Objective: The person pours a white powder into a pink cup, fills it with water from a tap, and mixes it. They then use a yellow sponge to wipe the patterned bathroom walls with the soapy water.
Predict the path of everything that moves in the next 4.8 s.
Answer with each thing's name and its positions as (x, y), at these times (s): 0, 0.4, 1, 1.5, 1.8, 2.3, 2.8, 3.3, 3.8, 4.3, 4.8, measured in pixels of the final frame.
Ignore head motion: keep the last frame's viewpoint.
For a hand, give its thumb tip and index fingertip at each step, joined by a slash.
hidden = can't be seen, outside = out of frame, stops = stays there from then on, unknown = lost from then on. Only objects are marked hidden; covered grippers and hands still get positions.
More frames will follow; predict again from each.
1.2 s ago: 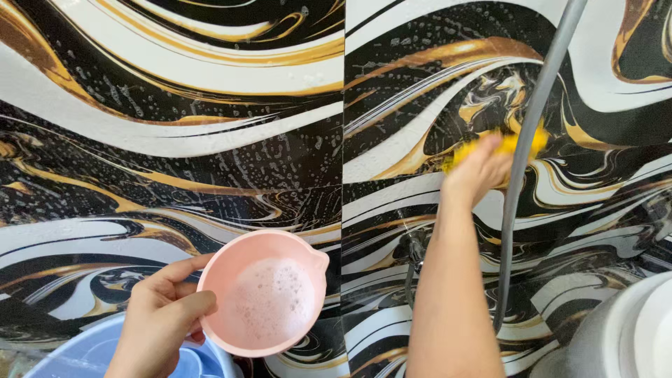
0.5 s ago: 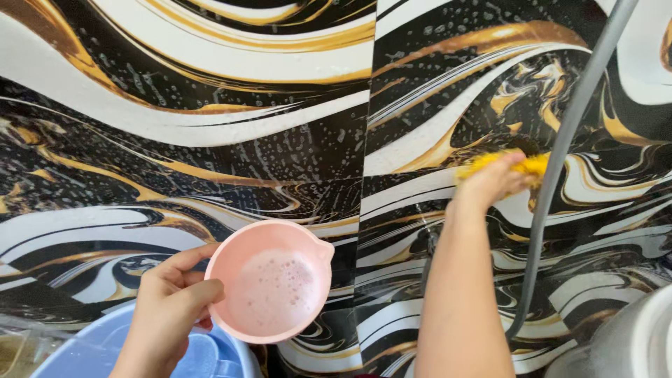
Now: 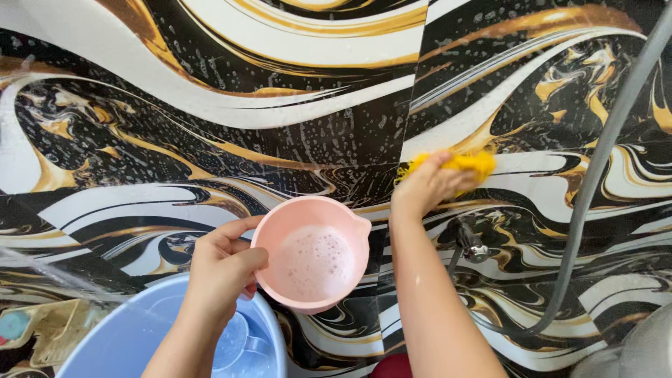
pink cup with spout: (311, 254) (284, 267) (279, 298) (299, 341) (303, 346) (304, 352) (273, 340) (268, 332) (242, 332) (273, 320) (274, 319)
yellow sponge: (454, 165) (475, 155) (392, 207) (391, 266) (377, 243) (335, 262) (375, 248) (320, 258) (403, 276) (324, 231) (392, 257)
left hand: (262, 258)/(268, 224) (235, 274)/(242, 239) (228, 298)/(240, 266) (248, 338)/(260, 304) (255, 343)/(264, 310) (251, 353)/(264, 315) (219, 345)/(228, 307) (214, 339)/(225, 305) (189, 344)/(195, 301) (220, 325)/(232, 289) (218, 330)/(226, 290)
right hand: (455, 152)/(484, 174) (455, 153)/(501, 154) (391, 231)/(374, 205) (403, 272)/(368, 271) (390, 249)/(355, 246) (340, 272)/(312, 265) (391, 255)/(357, 249) (324, 282)/(296, 277) (414, 289)/(391, 282) (339, 246)/(314, 241) (404, 273)/(378, 263)

